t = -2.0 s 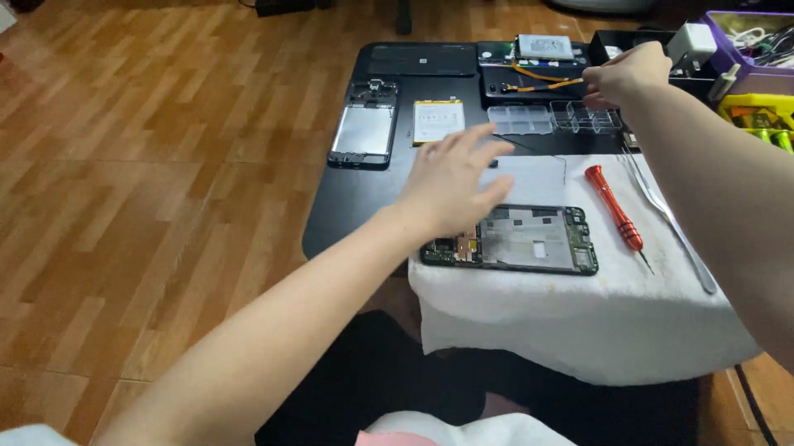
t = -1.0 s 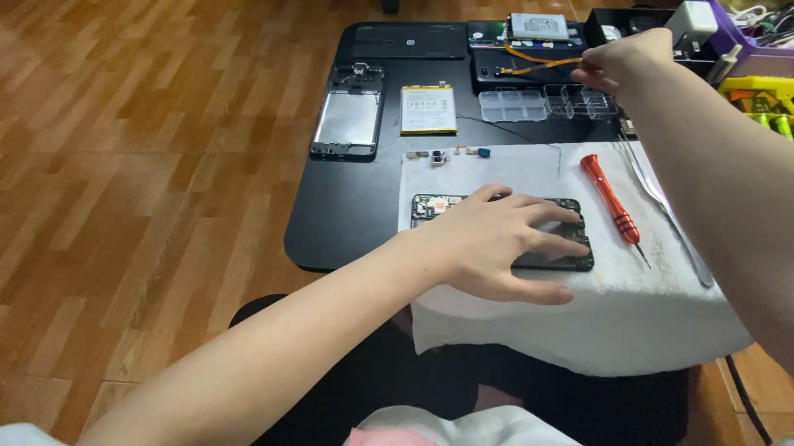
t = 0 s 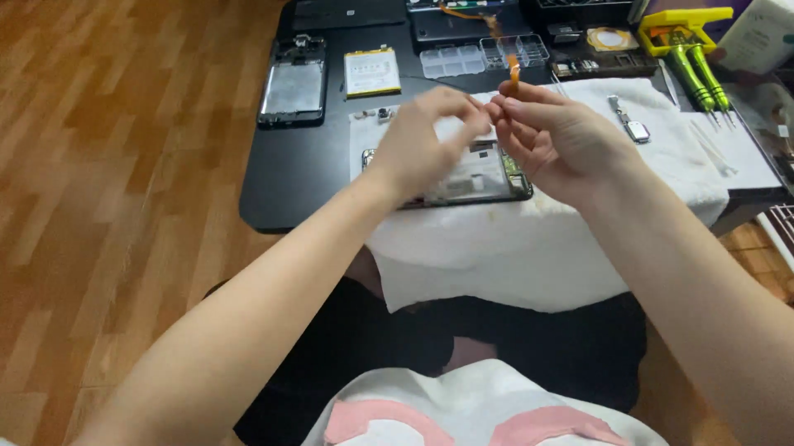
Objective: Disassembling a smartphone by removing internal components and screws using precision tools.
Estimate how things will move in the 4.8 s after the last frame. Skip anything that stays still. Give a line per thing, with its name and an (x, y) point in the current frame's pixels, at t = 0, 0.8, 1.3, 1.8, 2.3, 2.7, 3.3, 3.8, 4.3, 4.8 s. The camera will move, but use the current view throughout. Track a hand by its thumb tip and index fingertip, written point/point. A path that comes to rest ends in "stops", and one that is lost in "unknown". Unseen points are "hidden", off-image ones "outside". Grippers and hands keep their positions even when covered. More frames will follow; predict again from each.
orange flex ribbon cable: (507, 56) (491, 119) (474, 148) (470, 160) (470, 165) stops
left hand: (486, 118)/(492, 129) (429, 129)/(422, 116) (420, 150)/(424, 146) (419, 157)/(422, 149) (421, 158)/(417, 156) (420, 160)/(421, 158) (461, 137)/(469, 137) (503, 180)/(510, 172) (496, 180)/(513, 178) (366, 147)/(392, 131)
right hand: (501, 106)/(501, 88) (470, 129)/(475, 130) (527, 140)/(524, 138) (546, 160)/(543, 155) (540, 170)/(533, 161) (534, 170)/(521, 162) (550, 169)/(529, 157) (553, 173)/(527, 166) (549, 182)/(527, 167) (527, 182)/(507, 161)

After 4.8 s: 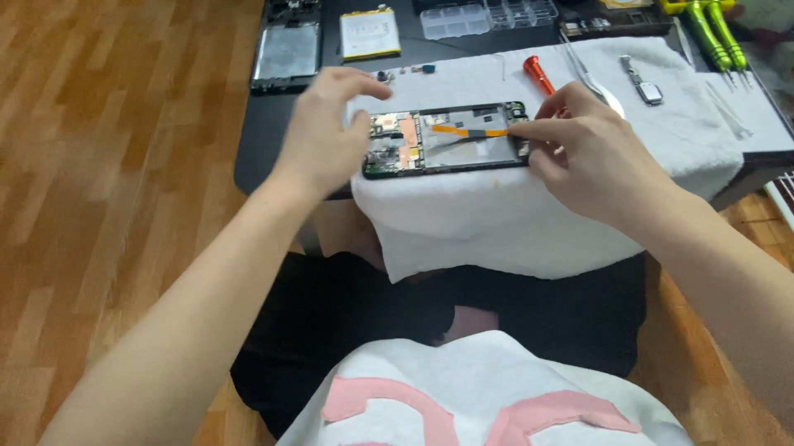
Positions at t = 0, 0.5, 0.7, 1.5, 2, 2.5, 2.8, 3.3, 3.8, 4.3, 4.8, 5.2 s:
orange flex ribbon cable: (475, 133) (471, 135) (472, 135) (468, 138) (470, 137) (476, 137) (474, 138) (474, 138) (476, 139) (463, 140) (453, 137) (451, 136)
left hand: (363, 111)/(391, 94) (382, 133)/(398, 97) (386, 131)/(402, 103) (421, 147)/(443, 123) (440, 152)/(450, 140) (480, 162)/(485, 139) (458, 164)/(462, 145) (441, 164)/(441, 148) (444, 163)/(451, 147) (423, 171)/(432, 153) (382, 181)/(380, 127) (387, 180)/(381, 125)
right hand: (532, 149)/(511, 127) (516, 146)/(497, 130) (507, 143)/(488, 131) (492, 155)/(470, 133) (481, 153)/(467, 127) (503, 156)/(495, 136) (502, 155)/(496, 138) (503, 156)/(497, 141) (503, 155)/(497, 140) (448, 178)/(435, 142) (433, 178)/(416, 135) (430, 178)/(410, 134)

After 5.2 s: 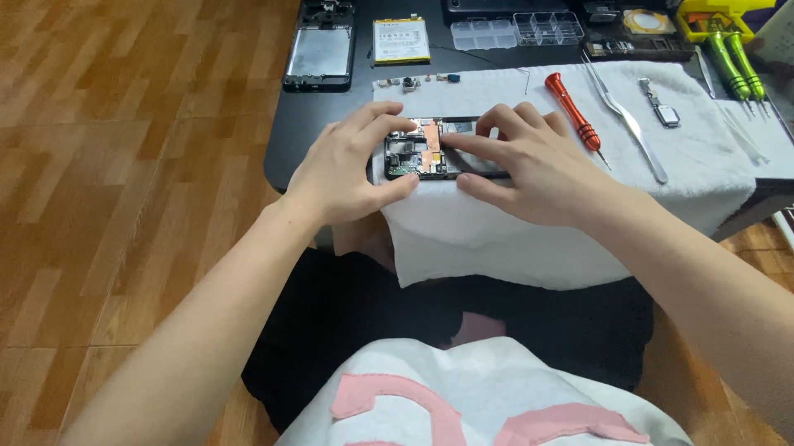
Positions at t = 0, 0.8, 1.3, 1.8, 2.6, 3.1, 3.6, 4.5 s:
left hand: (414, 179)/(412, 127) (425, 177)/(422, 121) (426, 180)/(419, 117) (428, 181)/(419, 115) (426, 177)/(421, 121) (428, 178)/(438, 136) (427, 181)/(437, 139) (429, 179)/(440, 146)
right hand: (457, 180)/(439, 137) (461, 157)/(444, 134) (456, 168)/(438, 141) (456, 148)/(444, 130) (468, 158)/(469, 167) (481, 138)/(434, 140) (474, 152)/(452, 133) (485, 145)/(462, 130)

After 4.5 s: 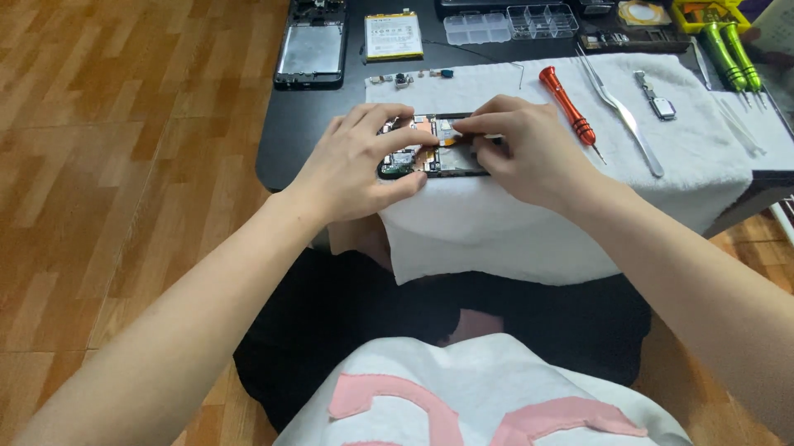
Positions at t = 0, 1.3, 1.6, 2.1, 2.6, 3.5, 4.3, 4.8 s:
orange flex ribbon cable: (469, 141) (472, 140) (471, 141) (477, 138) (479, 136) (484, 142) stops
left hand: (424, 177)/(434, 143) (423, 181)/(416, 144) (418, 179)/(417, 133) (415, 178)/(411, 121) (417, 178)/(410, 123) (416, 177)/(414, 127) (417, 176)/(413, 132) (417, 177)/(435, 143)
right hand: (479, 142)/(456, 127) (489, 152)/(438, 136) (478, 148)/(442, 141) (445, 140)/(433, 135) (447, 134)/(444, 133) (442, 139)/(446, 139) stops

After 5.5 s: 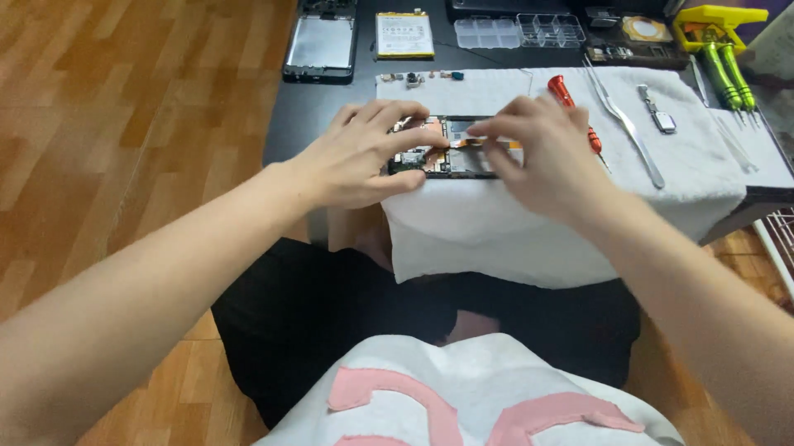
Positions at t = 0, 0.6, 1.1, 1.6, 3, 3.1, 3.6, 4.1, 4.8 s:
left hand: (417, 174)/(444, 144) (427, 180)/(436, 138) (427, 178)/(425, 138) (427, 180)/(425, 138) (435, 189)/(450, 144) (438, 189)/(452, 146) (464, 193)/(483, 148) (485, 192)/(505, 143) (481, 186)/(495, 145)
right hand: (488, 141)/(468, 135) (465, 149)/(453, 134) (463, 140)/(450, 119) (461, 145)/(449, 141) (466, 173)/(454, 159) (469, 176)/(455, 150) (543, 176)/(537, 145) (554, 169)/(550, 137) (524, 178)/(513, 145)

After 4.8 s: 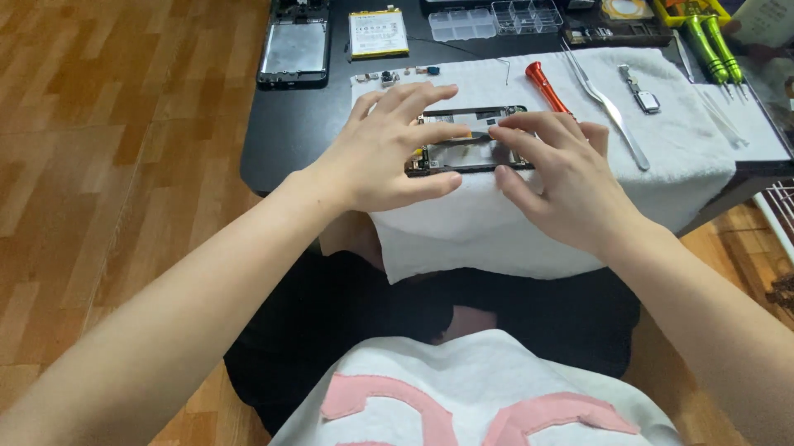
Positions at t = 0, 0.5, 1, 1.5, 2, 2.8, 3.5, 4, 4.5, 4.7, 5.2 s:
left hand: (457, 179)/(471, 136) (457, 185)/(468, 136) (441, 169)/(448, 131) (450, 168)/(458, 132) (468, 182)/(465, 137) (474, 205)/(463, 148) (469, 199)/(454, 142) (468, 214)/(460, 141) (502, 204)/(467, 138) (452, 145)/(454, 126) (453, 140)/(454, 146)
right hand: (500, 167)/(489, 134) (487, 170)/(478, 137) (495, 163)/(490, 119) (483, 175)/(476, 138) (475, 176)/(468, 138) (472, 174)/(475, 144) (482, 174)/(483, 135) (509, 143)/(489, 114) (514, 143)/(512, 118) (507, 143)/(508, 121) (488, 147)/(490, 138)

